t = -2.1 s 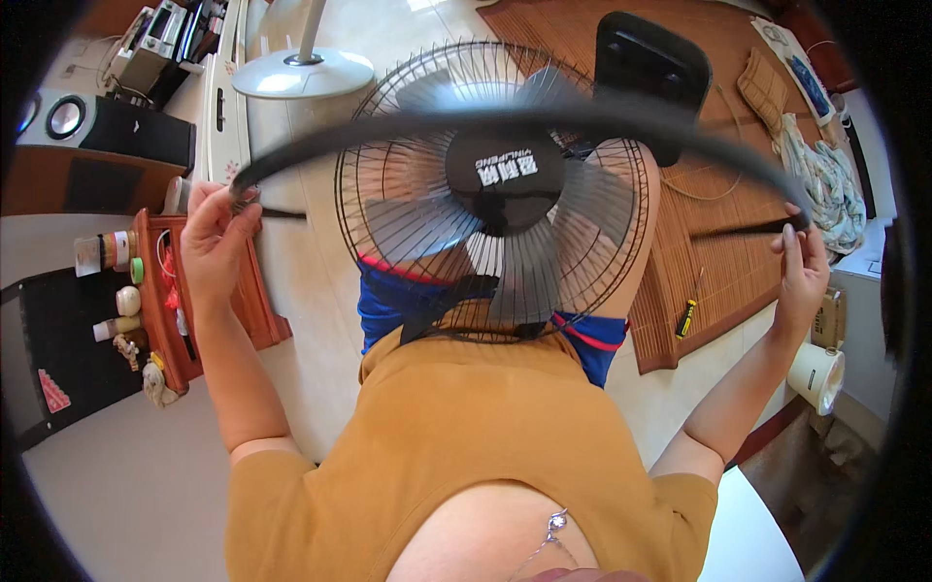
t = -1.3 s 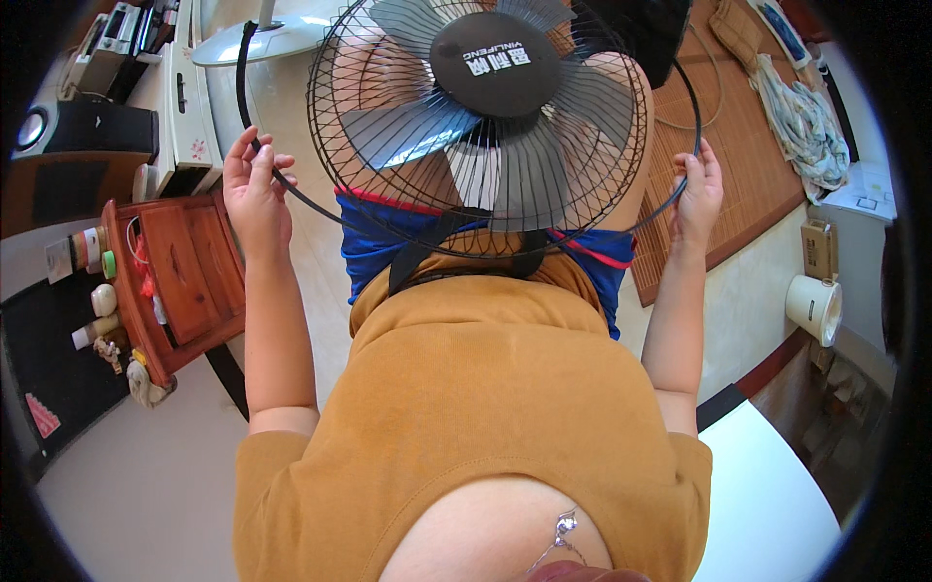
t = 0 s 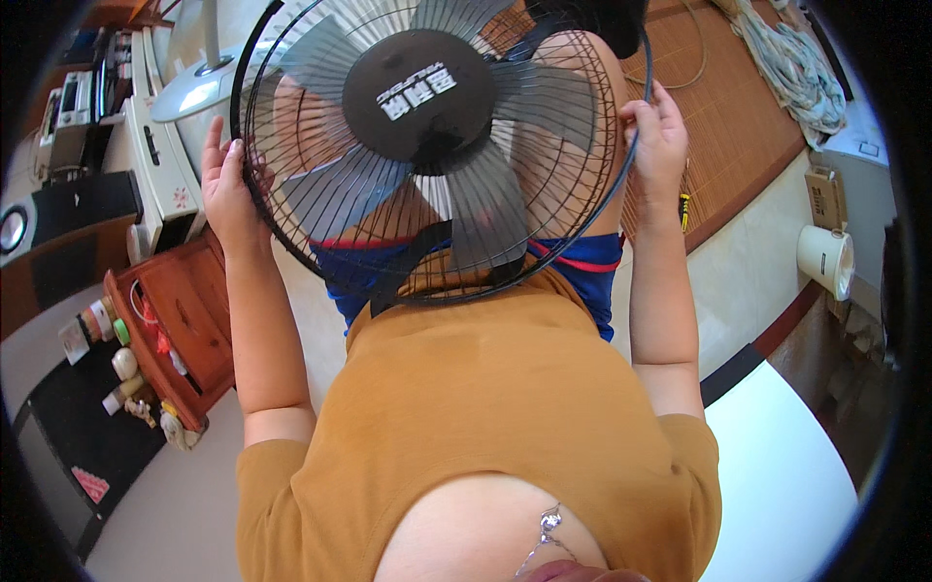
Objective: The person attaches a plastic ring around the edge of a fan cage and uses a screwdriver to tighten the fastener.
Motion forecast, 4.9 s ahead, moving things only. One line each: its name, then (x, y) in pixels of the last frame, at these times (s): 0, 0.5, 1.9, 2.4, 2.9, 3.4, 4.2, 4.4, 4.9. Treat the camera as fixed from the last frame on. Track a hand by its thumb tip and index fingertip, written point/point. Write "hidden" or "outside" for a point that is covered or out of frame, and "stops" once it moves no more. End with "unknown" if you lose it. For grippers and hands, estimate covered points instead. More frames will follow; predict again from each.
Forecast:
black electric fan with wire cage: (418, 99) (424, 91) (431, 94) (426, 96) (429, 89) (448, 92) (435, 91) stops
black plastic rim ring: (451, 300) (433, 302) (439, 302) (439, 298) (459, 292) (474, 292) (439, 298) stops
left hand: (235, 144)/(227, 116) (233, 116)/(255, 106) (244, 113)/(261, 88) (241, 115)/(257, 91) (237, 112)/(255, 85) (253, 98)/(271, 76) (244, 101)/(261, 75) (246, 100)/(260, 75) (240, 96)/(268, 75)
right hand: (636, 101)/(644, 78) (623, 84)/(633, 65) (623, 56)/(609, 58) (623, 53)/(612, 59) (618, 38)/(596, 30) (632, 54)/(613, 48) (612, 43)/(594, 32) (609, 43)/(588, 34) (619, 44)/(596, 36)

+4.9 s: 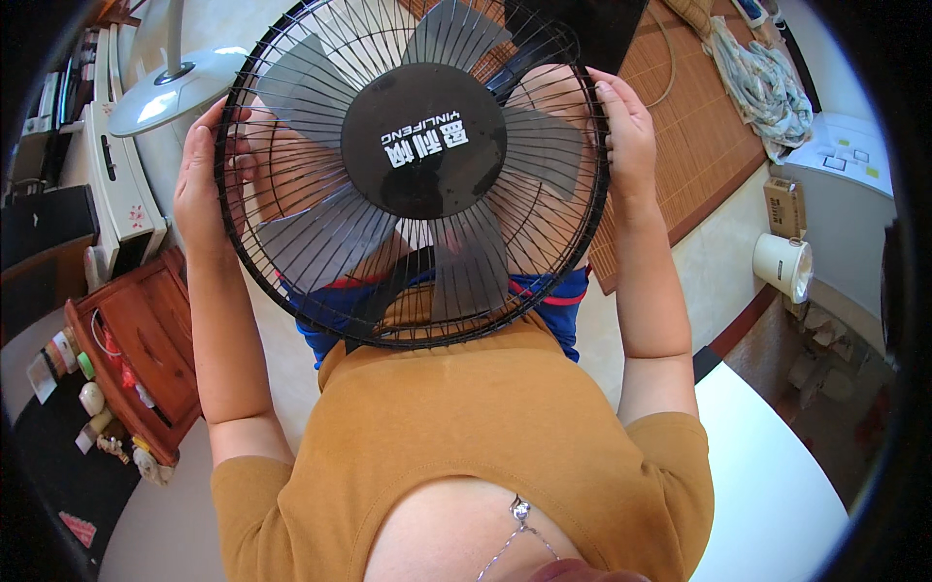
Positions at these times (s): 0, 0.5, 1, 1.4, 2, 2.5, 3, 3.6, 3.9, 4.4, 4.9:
black electric fan with wire cage: (422, 140) (459, 133) (464, 133) (460, 137) (469, 134) (420, 139) (420, 138) (423, 144) (421, 145) (424, 146) (434, 144)
black plastic rim ring: (418, 345) (448, 339) (455, 334) (449, 338) (455, 342) (412, 346) (413, 346) (416, 346) (415, 346) (419, 348) (431, 347)
left hand: (201, 128)/(231, 101) (211, 126)/(223, 98) (210, 120)/(239, 93) (209, 121)/(236, 94) (223, 103)/(246, 81) (201, 126)/(222, 96) (203, 124)/(227, 95) (206, 124)/(228, 95) (205, 125)/(229, 96) (207, 120)/(231, 95) (214, 119)/(234, 94)
right hand: (602, 83)/(578, 72) (618, 88)/(595, 75) (620, 87)/(596, 74) (619, 90)/(595, 77) (628, 95)/(600, 82) (597, 83)/(577, 74) (585, 67)/(573, 70) (597, 72)/(580, 67) (596, 72)/(578, 67) (597, 67)/(575, 52) (576, 34)/(559, 35)

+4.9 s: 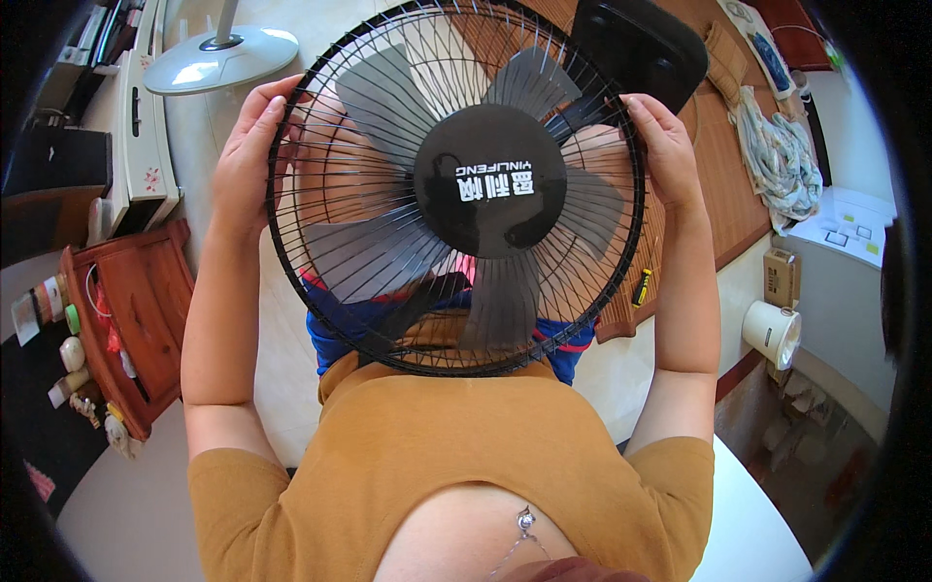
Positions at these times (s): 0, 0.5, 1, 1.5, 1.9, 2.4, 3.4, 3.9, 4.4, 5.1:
black electric fan with wire cage: (489, 180) (491, 184) (488, 192) (491, 198) (486, 206) (490, 199) (521, 174) (512, 170) (477, 172) (473, 169)
black plastic rim ring: (451, 372) (456, 367) (466, 365) (469, 367) (467, 376) (468, 372) (480, 367) (462, 368) (440, 368) (431, 368)
left hand: (279, 99)/(303, 79) (310, 51)/(322, 57) (378, 20)/(407, 20) (387, 12)/(419, 19) (384, 20)/(414, 30) (406, 17)/(431, 31) (440, 17)/(452, 36) (451, 1)/(461, 21) outside/(451, 13) outside/(444, 7)
right hand: (632, 102)/(616, 98) (609, 77)/(587, 64) (599, 58)/(572, 42) (582, 34)/(557, 31) (569, 39)/(547, 37) (569, 38)/(549, 35) (553, 26)/(543, 26) (563, 21)/(556, 29) (552, 16)/(544, 23) (560, 18)/(546, 23)

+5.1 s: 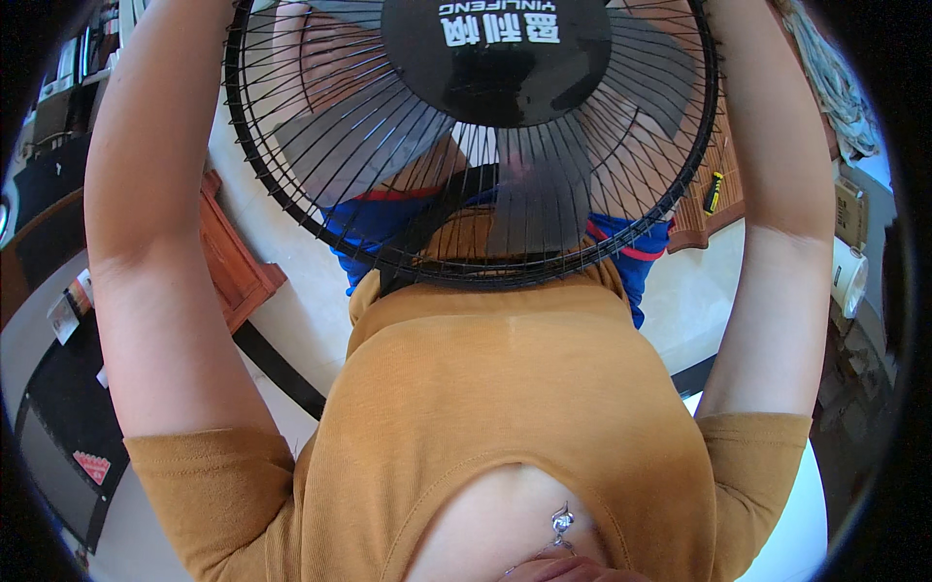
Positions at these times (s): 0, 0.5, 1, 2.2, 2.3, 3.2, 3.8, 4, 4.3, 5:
black electric fan with wire cage: (495, 41) (460, 61) (464, 67) (452, 47) (447, 44) (492, 60) (521, 65) (538, 70) (499, 111) (552, 109)
black plastic rim ring: (473, 276) (466, 283) (471, 276) (464, 285) (459, 285) (468, 277) (494, 276) (501, 281) (485, 299) (697, 272)
right hand: outside outside outside (668, 166)/(653, 167) (660, 177)/(649, 166) (638, 223)/(646, 198) (637, 236)/(652, 201) (632, 237)/(647, 204) (620, 256)/(636, 221) unknown

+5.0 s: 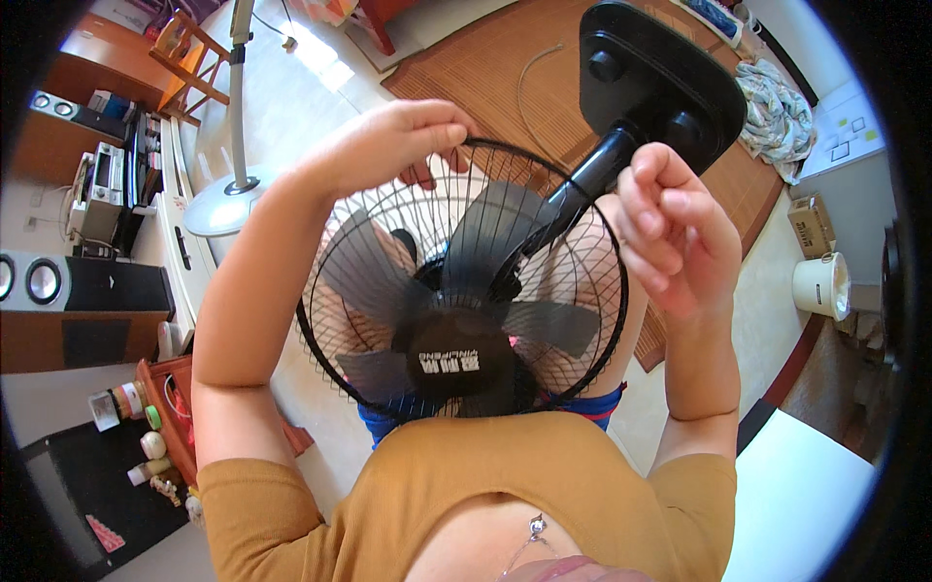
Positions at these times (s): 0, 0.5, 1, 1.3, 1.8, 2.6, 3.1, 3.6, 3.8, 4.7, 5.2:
black electric fan with wire cage: (466, 323) (469, 297) (457, 300) (455, 302) (468, 299) (523, 247) (480, 286) (455, 282) (449, 287) (456, 284) (466, 285)
black plastic rim ring: (575, 388) (595, 370) (596, 359) (593, 360) (600, 366) (644, 314) (572, 264) (532, 296) (523, 304) (520, 300) (584, 279)
left hand: (466, 130)/(473, 137) (469, 130)/(481, 139) (451, 77)/(474, 138) (471, 101)/(484, 144) (475, 133)/(482, 150) (441, 95)/(461, 140) (410, 135)/(422, 148) (384, 115)/(393, 127) (374, 118)/(385, 129) (381, 118)/(385, 132) (422, 112)/(428, 128)
right hand: (676, 190)/(643, 166) (523, 158)/(513, 148) (521, 157)/(510, 147) (516, 156)/(508, 149) (512, 159)/(502, 150) (499, 178)/(497, 163) (659, 184)/(637, 185) (648, 266)/(640, 263) (658, 262)/(648, 260) (644, 243)/(650, 238) (650, 231)/(650, 231)

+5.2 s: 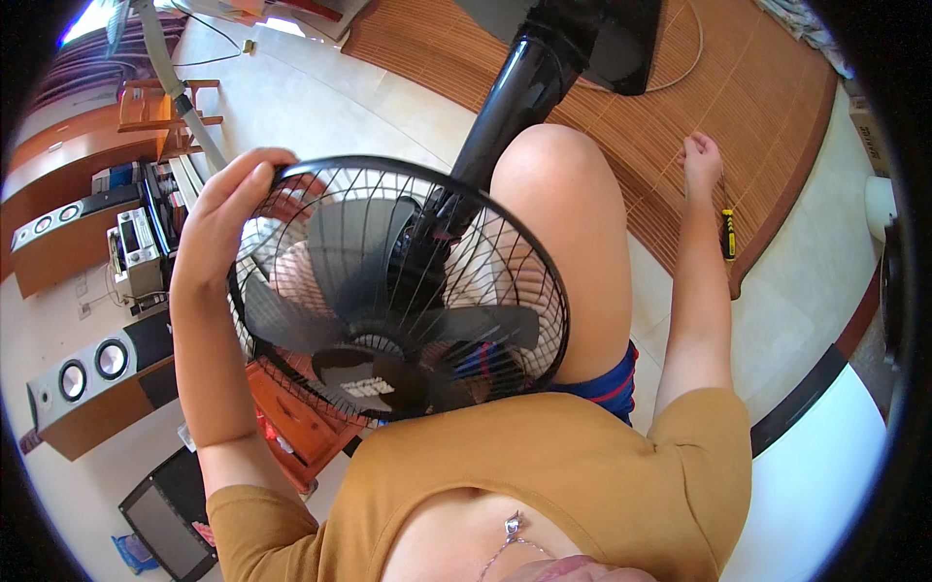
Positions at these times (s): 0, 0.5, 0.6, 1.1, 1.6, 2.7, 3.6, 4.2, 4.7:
black electric fan with wire cage: (386, 320) (393, 319) (393, 319) (395, 325) (418, 331) (373, 328) stops
black plastic rim ring: (550, 269) (544, 394) (538, 405) (482, 431) (427, 437) (525, 395) (529, 393) (525, 385) (519, 390)
small metal screw: hidden (573, 172) (552, 198) (539, 202) (570, 176) (290, 167) (298, 161) (300, 159) hidden
left hand: (263, 165)/(292, 163) (297, 130)/(328, 124) (294, 132)/(326, 122) (290, 144)/(324, 126) (291, 141)/(328, 147) (278, 172)/(314, 159) (290, 182)/(318, 159) stops
right hand: (686, 139)/(687, 137) (589, 168)/(583, 151) (573, 190)/(569, 175) (552, 193)/(550, 178) (584, 161)/(585, 147) (300, 160)/(300, 155) (306, 152)/(304, 149) (299, 156)/(309, 148) (281, 164)/(307, 152)

